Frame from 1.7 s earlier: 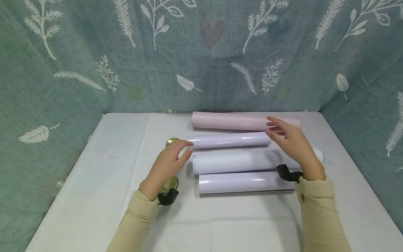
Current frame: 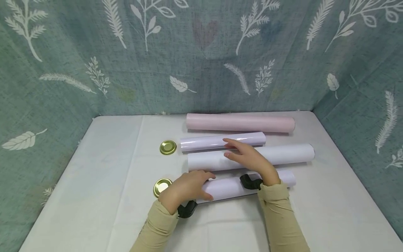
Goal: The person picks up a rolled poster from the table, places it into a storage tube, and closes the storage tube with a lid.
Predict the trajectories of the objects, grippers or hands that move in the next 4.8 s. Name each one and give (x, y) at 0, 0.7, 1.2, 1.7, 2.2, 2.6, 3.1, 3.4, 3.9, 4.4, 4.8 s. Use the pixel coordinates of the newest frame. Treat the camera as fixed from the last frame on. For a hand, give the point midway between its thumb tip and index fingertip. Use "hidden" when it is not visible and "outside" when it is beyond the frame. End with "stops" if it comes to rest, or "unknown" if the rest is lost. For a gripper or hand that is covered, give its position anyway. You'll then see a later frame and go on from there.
glossy lavender-white rolled poster: (238, 187) (238, 181) (232, 173) (214, 169) (184, 166) (175, 164) (165, 163) (167, 164) (171, 165) (168, 164) (163, 161)
left hand: (206, 187) (199, 177) (192, 170) (171, 161) (140, 152) (131, 144) (120, 142) (122, 145) (128, 146) (126, 145) (120, 144)
right hand: (216, 147) (218, 153) (221, 150) (219, 150) (218, 151) (219, 154) stops

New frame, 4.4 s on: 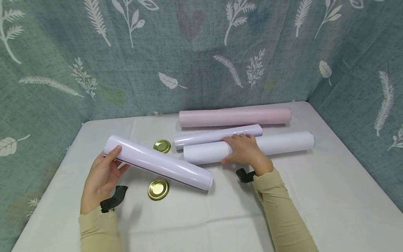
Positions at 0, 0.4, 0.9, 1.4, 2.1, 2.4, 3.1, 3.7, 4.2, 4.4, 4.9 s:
glossy lavender-white rolled poster: (159, 163) (154, 160) (152, 162) (155, 163) (135, 154) (131, 151) (132, 148) (135, 150) (133, 147) stops
white storage tube: (249, 148) (250, 148) (252, 147) (254, 144) (255, 141) stops
left hand: (114, 146) (107, 145) (108, 145) (115, 147) (92, 148) (85, 148) (87, 150) (93, 150) (90, 147) stops
right hand: (214, 151) (217, 150) (219, 150) (221, 147) (223, 141) stops

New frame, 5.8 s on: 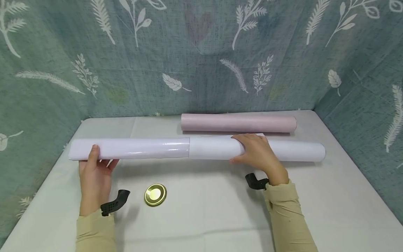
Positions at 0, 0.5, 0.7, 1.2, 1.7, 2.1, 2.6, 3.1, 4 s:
glossy lavender-white rolled poster: (130, 148) (130, 146) (128, 147) (127, 145) (127, 144) (125, 144) (122, 148) (122, 151) (123, 146)
left hand: (91, 144) (112, 142) (110, 142) (109, 140) (115, 142) (116, 142) (127, 144) (143, 148) (134, 140)

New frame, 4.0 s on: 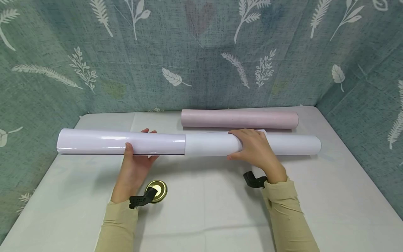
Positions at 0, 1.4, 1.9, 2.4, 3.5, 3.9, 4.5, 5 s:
glossy lavender-white rolled poster: (122, 143) (142, 147) (142, 150) (143, 152) (154, 155) (155, 155) (158, 156) (160, 156)
white storage tube: (253, 144) (254, 151) stops
left hand: (133, 137) (117, 141) (99, 140) (102, 143) (112, 146) (116, 146) (120, 147) (124, 147)
right hand: (220, 145) (219, 153) stops

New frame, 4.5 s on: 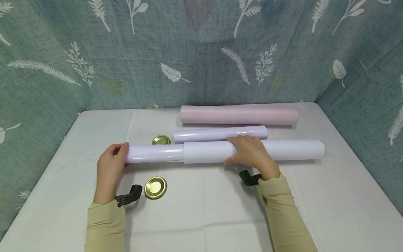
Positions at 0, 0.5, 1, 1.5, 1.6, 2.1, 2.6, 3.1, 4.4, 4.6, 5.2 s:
glossy lavender-white rolled poster: (157, 153) (159, 153) (160, 156) (161, 155) (162, 155) (164, 155) (165, 155) (166, 155) stops
left hand: (119, 144) (123, 144) (127, 146) (131, 146) (132, 146) (137, 147) (140, 147) (141, 151) (145, 154) stops

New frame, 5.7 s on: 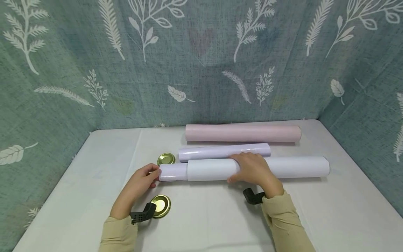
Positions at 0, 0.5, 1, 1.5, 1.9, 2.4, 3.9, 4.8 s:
glossy lavender-white rolled poster: (174, 172) (174, 172) (176, 172) (177, 173) (177, 173) (179, 173) (181, 173) (182, 173)
left hand: (154, 170) (155, 170) (157, 171) (159, 173) (161, 172) (164, 174) (167, 175) (171, 175)

